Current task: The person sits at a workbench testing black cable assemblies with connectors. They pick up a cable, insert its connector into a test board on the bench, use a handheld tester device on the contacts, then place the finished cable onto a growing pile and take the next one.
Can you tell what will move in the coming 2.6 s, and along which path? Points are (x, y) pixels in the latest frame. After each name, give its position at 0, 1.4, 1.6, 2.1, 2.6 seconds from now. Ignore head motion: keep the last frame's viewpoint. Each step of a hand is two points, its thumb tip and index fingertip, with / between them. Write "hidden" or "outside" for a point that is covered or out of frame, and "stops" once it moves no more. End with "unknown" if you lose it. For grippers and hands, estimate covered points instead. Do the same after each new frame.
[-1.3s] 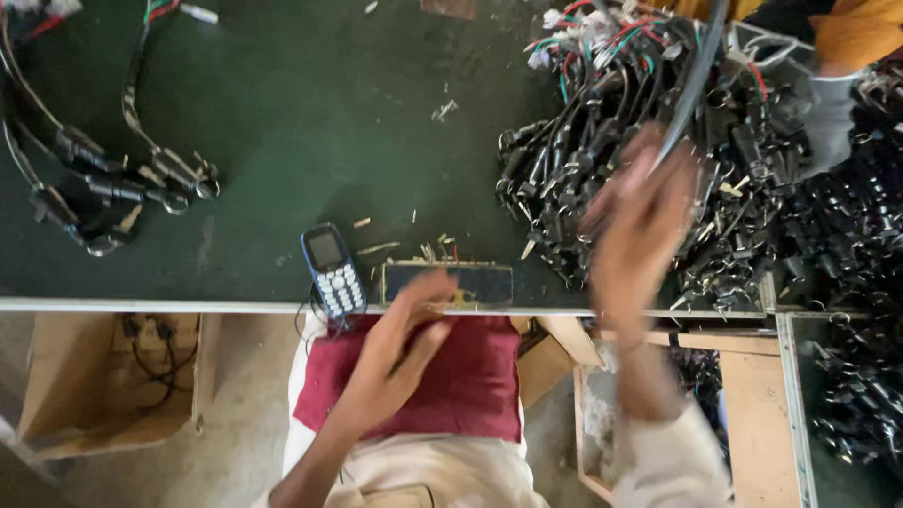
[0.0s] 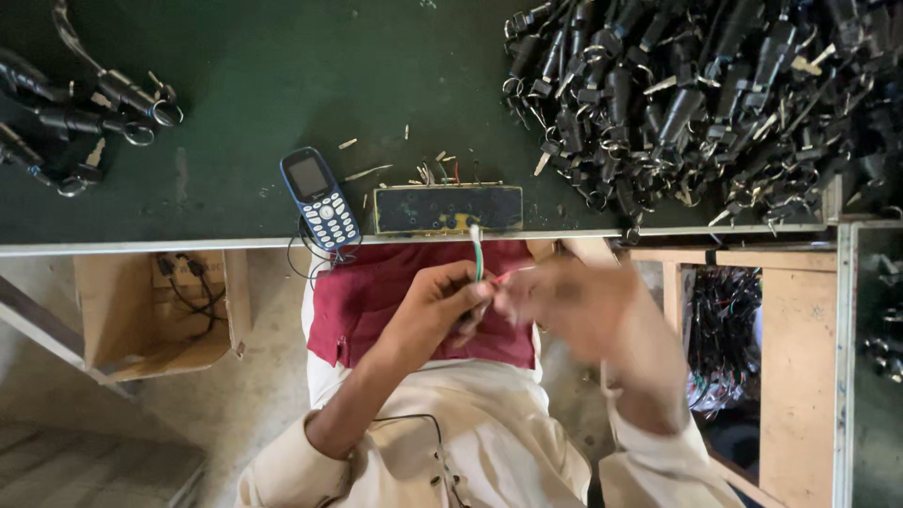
black cable assembly with connectors: (481, 282) (491, 282) (501, 278) (491, 277) (488, 284)
left hand: (487, 285)/(495, 299) (493, 290)/(492, 289) (498, 288)/(498, 280) (494, 281)/(495, 279) (488, 291)/(488, 286)
right hand: (532, 321)/(512, 309) (498, 275)/(493, 278) (516, 268)/(508, 259) (511, 275)/(507, 272) (511, 274)/(508, 277)

